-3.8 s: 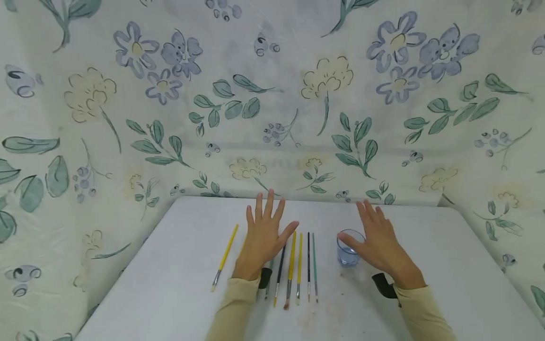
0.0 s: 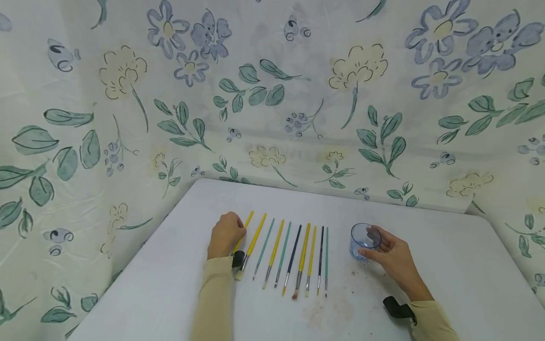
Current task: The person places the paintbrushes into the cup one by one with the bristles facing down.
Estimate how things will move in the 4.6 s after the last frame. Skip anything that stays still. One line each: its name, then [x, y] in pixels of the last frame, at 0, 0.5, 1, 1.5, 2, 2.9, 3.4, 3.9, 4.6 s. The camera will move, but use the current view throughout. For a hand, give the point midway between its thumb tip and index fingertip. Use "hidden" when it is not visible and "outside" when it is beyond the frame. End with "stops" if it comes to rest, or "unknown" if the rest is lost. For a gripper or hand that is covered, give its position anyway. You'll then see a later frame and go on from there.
yellow flat paintbrush: [241, 241] [239, 241] [239, 232] [246, 219] [271, 209] [288, 200] [302, 198] [329, 194] [349, 205]
left hand: [230, 230] [230, 230] [228, 218] [232, 205] [254, 197] [269, 190] [283, 187] [310, 183] [331, 194]

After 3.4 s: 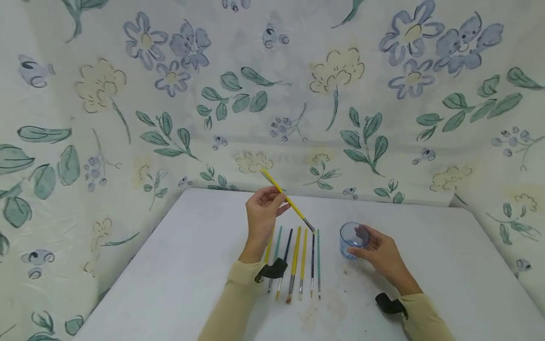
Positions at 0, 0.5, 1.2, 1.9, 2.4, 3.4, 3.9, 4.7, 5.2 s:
yellow flat paintbrush: [290, 202] [316, 196] [336, 206] [344, 216] stops
left hand: [270, 191] [296, 186] [318, 195] [326, 205] [323, 207] [254, 195] [234, 202] [235, 224] [235, 235]

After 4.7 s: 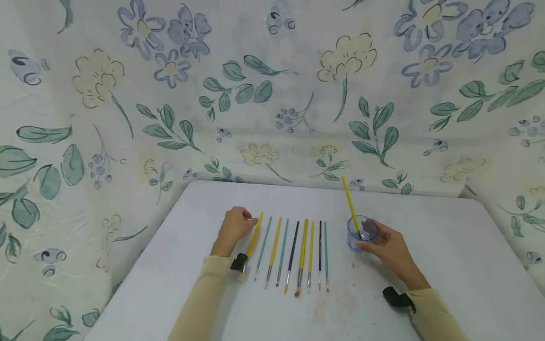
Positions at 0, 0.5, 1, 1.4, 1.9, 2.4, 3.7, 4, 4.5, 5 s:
yellow paintbrush with wide pale bristles: [252, 245] [251, 246] [249, 249] [248, 249] [252, 245] [270, 224] [302, 206] [313, 203] [327, 199] [336, 202]
left hand: [241, 218] [241, 229] [240, 228] [239, 231] [239, 224] [248, 206] [277, 193] [286, 188] [300, 185] [312, 188]

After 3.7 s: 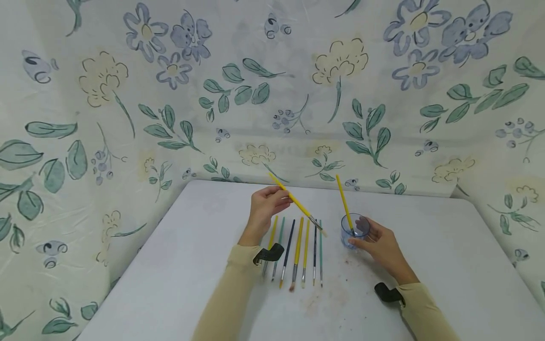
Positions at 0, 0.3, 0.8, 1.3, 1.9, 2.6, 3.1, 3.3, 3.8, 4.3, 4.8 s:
yellow paintbrush with wide pale bristles: [297, 204] [308, 200] [321, 197] [331, 200] [337, 205] [337, 207] [338, 209] [338, 209] [343, 209] stops
left hand: [273, 191] [283, 186] [295, 183] [307, 186] [315, 191] [317, 194] [318, 196] [319, 196] [312, 196] [278, 197] [254, 209]

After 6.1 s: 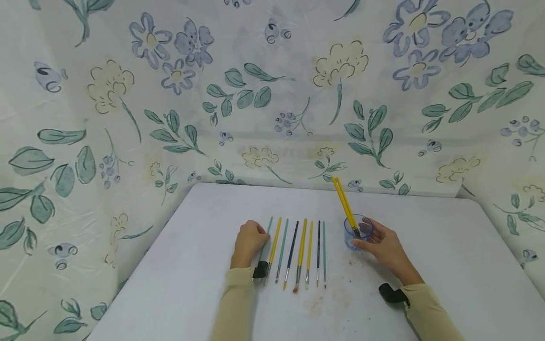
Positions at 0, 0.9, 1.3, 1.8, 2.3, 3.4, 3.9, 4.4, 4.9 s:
thin teal paintbrush: [263, 246] [262, 249] [260, 245] [265, 234] [277, 221] [290, 209] [307, 206] [313, 205] [323, 201]
left hand: [252, 234] [250, 236] [249, 235] [249, 222] [258, 212] [272, 205] [285, 200] [293, 198] [302, 195]

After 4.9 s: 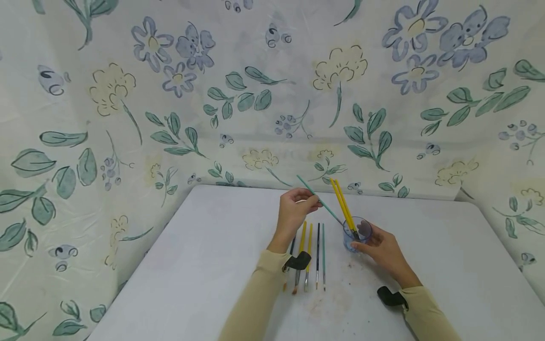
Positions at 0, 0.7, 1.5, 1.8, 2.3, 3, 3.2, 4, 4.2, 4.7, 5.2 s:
thin teal paintbrush: [323, 204] [332, 207] [337, 211] [343, 215] stops
left hand: [302, 197] [313, 199] [318, 204] [318, 204] [296, 203] [264, 212] [260, 217] [261, 231] [262, 233] [260, 237] [257, 241]

